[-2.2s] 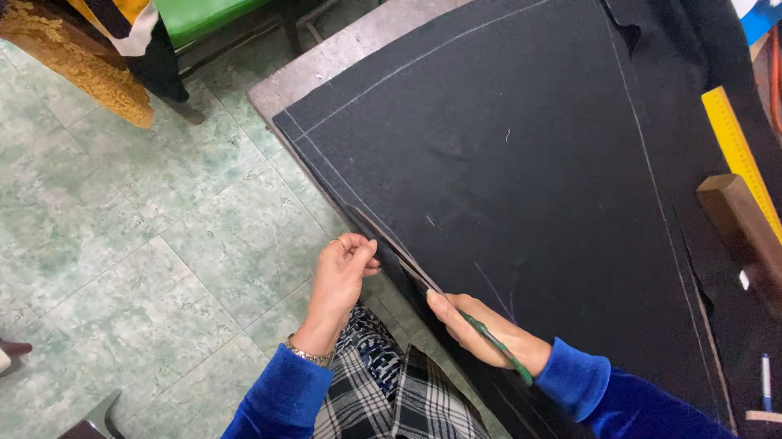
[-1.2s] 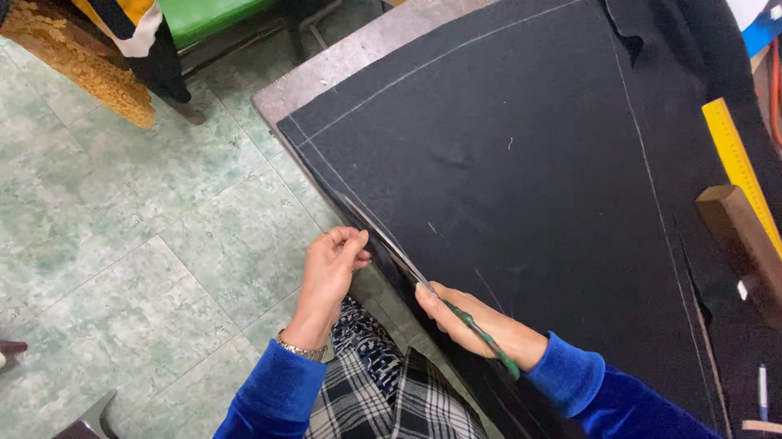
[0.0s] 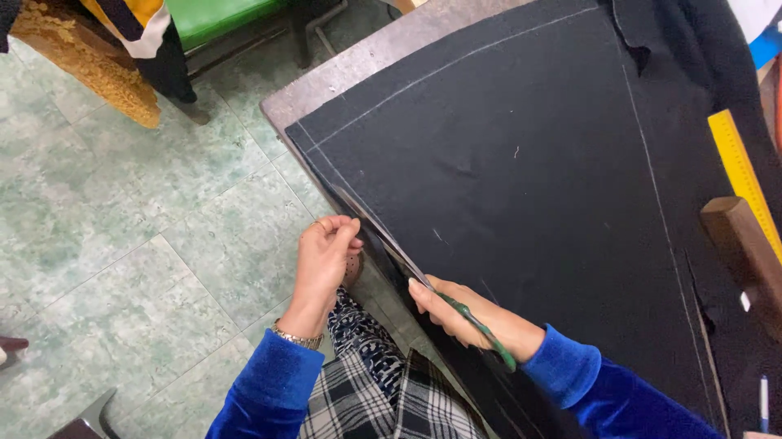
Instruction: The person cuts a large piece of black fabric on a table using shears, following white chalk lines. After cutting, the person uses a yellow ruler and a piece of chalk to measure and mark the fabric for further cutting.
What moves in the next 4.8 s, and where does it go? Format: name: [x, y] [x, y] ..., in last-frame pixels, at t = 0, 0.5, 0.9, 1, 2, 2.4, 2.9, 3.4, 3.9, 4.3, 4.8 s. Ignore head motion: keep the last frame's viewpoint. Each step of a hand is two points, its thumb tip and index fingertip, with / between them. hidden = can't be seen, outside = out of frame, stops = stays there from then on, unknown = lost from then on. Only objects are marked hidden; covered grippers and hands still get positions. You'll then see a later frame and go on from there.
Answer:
green-handled shears: [418, 276] [413, 271] [413, 270] [411, 270] [405, 256] [402, 255] [398, 247] [400, 253] [393, 239] stops
narrow black fabric strip: [363, 232] [362, 231] [362, 231] [357, 227] [353, 217] [352, 216] [355, 218] [347, 208] [344, 203] [342, 201] [337, 193]
left hand: [355, 220]/[356, 225] [355, 220]/[355, 226] [356, 220]/[355, 225] [352, 217]/[351, 222] [348, 210]/[349, 215] [347, 208]/[346, 214] [350, 210]/[350, 214] [338, 192]/[337, 200] [334, 191]/[334, 191] [336, 190]/[336, 194] [326, 176]/[324, 181]
right hand: [410, 284]/[430, 309] [410, 274]/[425, 310] [407, 275]/[424, 311] [404, 273]/[416, 310] [400, 260]/[413, 297] [396, 259]/[414, 298] [394, 247]/[408, 283] [387, 251]/[401, 288] [380, 248]/[392, 271] [385, 236]/[387, 270] [384, 238]/[396, 275]

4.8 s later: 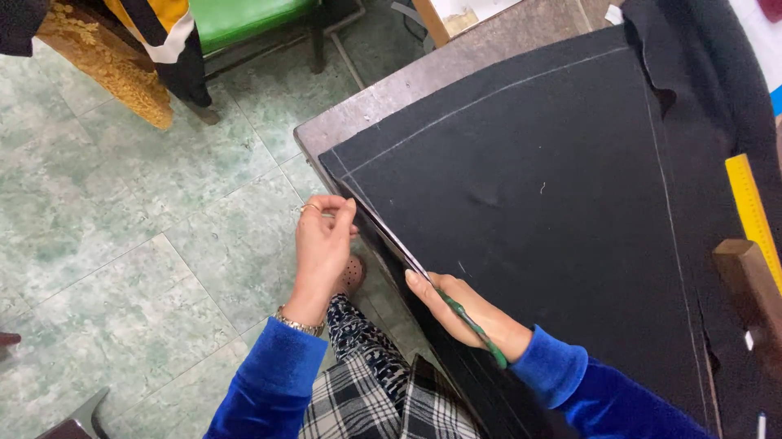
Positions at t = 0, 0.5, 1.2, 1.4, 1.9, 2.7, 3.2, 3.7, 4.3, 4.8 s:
green-handled shears: [418, 270] [408, 254] [407, 252] [406, 252] [397, 239] [397, 242] [388, 234] [387, 233] [379, 220] [377, 220]
narrow black fabric strip: [359, 217] [357, 215] [358, 215] [357, 214] [358, 215] [351, 204] [350, 205] [350, 204] [351, 208] [353, 212]
left hand: [350, 201]/[346, 204] [351, 203]/[351, 207] [351, 203]/[351, 207] [350, 203]/[350, 207] [352, 203]/[351, 208] [339, 182]/[334, 186] [339, 190]/[341, 192] stops
right hand: [408, 268]/[415, 304] [401, 257]/[407, 288] [398, 251]/[405, 289] [396, 252]/[412, 293] [386, 243]/[403, 280] [385, 240]/[402, 282] [379, 242]/[394, 280] [380, 241]/[398, 280] [372, 224]/[395, 266] [373, 223]/[390, 265]

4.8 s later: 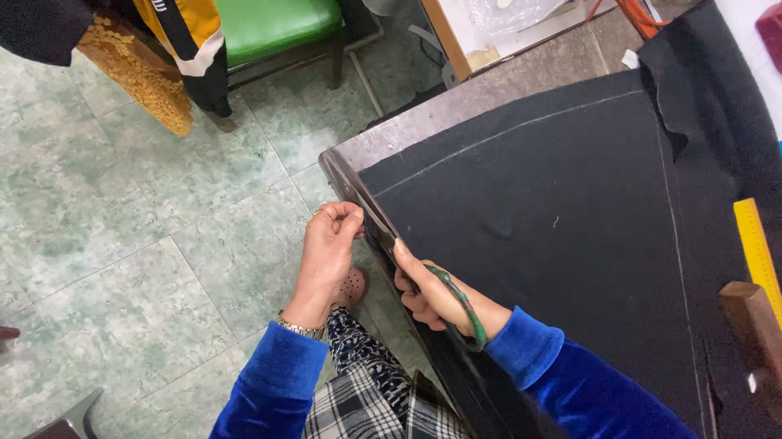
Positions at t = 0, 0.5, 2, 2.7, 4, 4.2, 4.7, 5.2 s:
green-handled shears: [396, 240] [437, 241] outside hidden hidden hidden hidden hidden
narrow black fabric strip: [369, 229] [368, 238] outside outside hidden hidden hidden outside
left hand: [360, 211]/[359, 211] [341, 210]/[344, 211] [537, 423]/[552, 430] [189, 431]/[189, 413] unknown
right hand: [392, 243]/[405, 285] [422, 254]/[445, 284] outside unknown

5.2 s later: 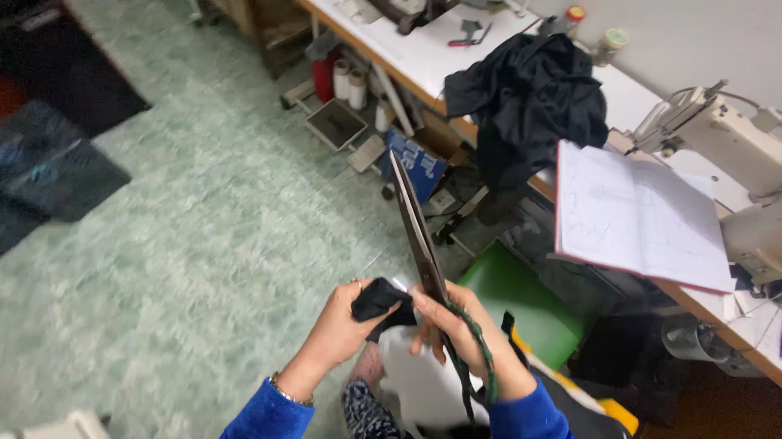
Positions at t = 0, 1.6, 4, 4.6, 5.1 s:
green-handled shears: [434, 280] [510, 228] hidden hidden outside
left hand: [402, 303]/[391, 311] [408, 171]/[404, 169] outside outside outside
right hand: [413, 294]/[416, 308] [487, 220]/[481, 225] unknown

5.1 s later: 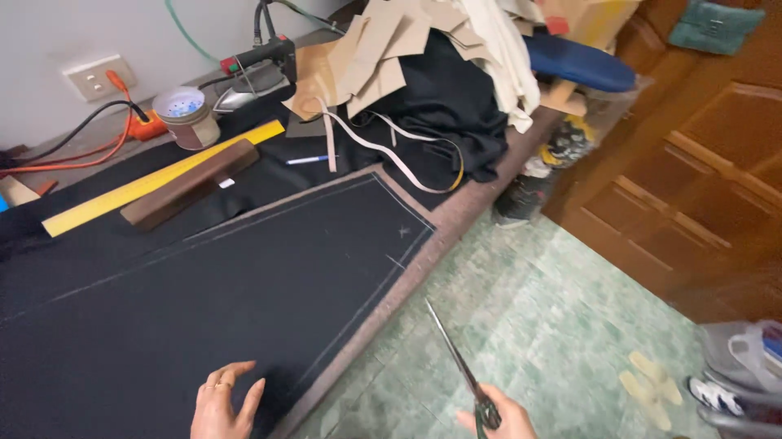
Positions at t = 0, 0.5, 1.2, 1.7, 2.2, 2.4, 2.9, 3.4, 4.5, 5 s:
green-handled shears: [474, 384] [438, 227] [441, 181] [432, 182] stops
yellow ruler: [169, 176] [169, 176] [169, 176] [169, 176] [169, 176] [169, 176] [169, 176] [186, 173] [216, 303] [234, 343]
left hand: [261, 385]/[254, 365] [260, 330]/[221, 316] [290, 291]/[248, 286] [292, 287]/[252, 280] [313, 290]/[273, 274] [276, 322]/[229, 317] [235, 348]/[188, 359] [242, 325]/[197, 328] [207, 290]/[200, 294] [196, 315]/[203, 319]
right hand: [459, 414]/[473, 396] [428, 239]/[432, 229] [430, 186]/[430, 167] [426, 182]/[426, 169] [356, 253]/[339, 225] [366, 238]/[353, 211] [337, 179]/[328, 173] [224, 148]/[219, 150] [276, 213]/[283, 213] [231, 172]/[213, 155]

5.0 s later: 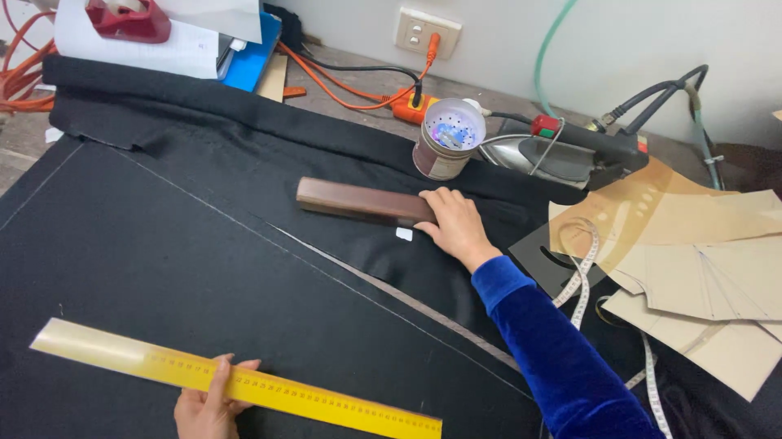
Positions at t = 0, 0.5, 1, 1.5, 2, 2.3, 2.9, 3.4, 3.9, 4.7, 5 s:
yellow ruler: [238, 384] [242, 386] [217, 416] outside outside [82, 421] [14, 406] outside outside outside outside
white tailor's chalk: [404, 233] [404, 232] [405, 234] [401, 234] [392, 293] [442, 419] outside outside [60, 418] [45, 129] [74, 111]
left hand: [223, 357]/[229, 357] [217, 362]/[231, 360] [192, 395]/[213, 387] outside outside outside/[31, 397] outside/[24, 377] outside outside outside outside
right hand: [416, 227]/[421, 196] [404, 243]/[410, 232] [410, 246]/[413, 232] [397, 242]/[410, 234] [386, 300]/[389, 290] [435, 431]/[434, 412] outside outside [28, 431]/[51, 431] [29, 126]/[39, 129] [61, 104]/[70, 109]

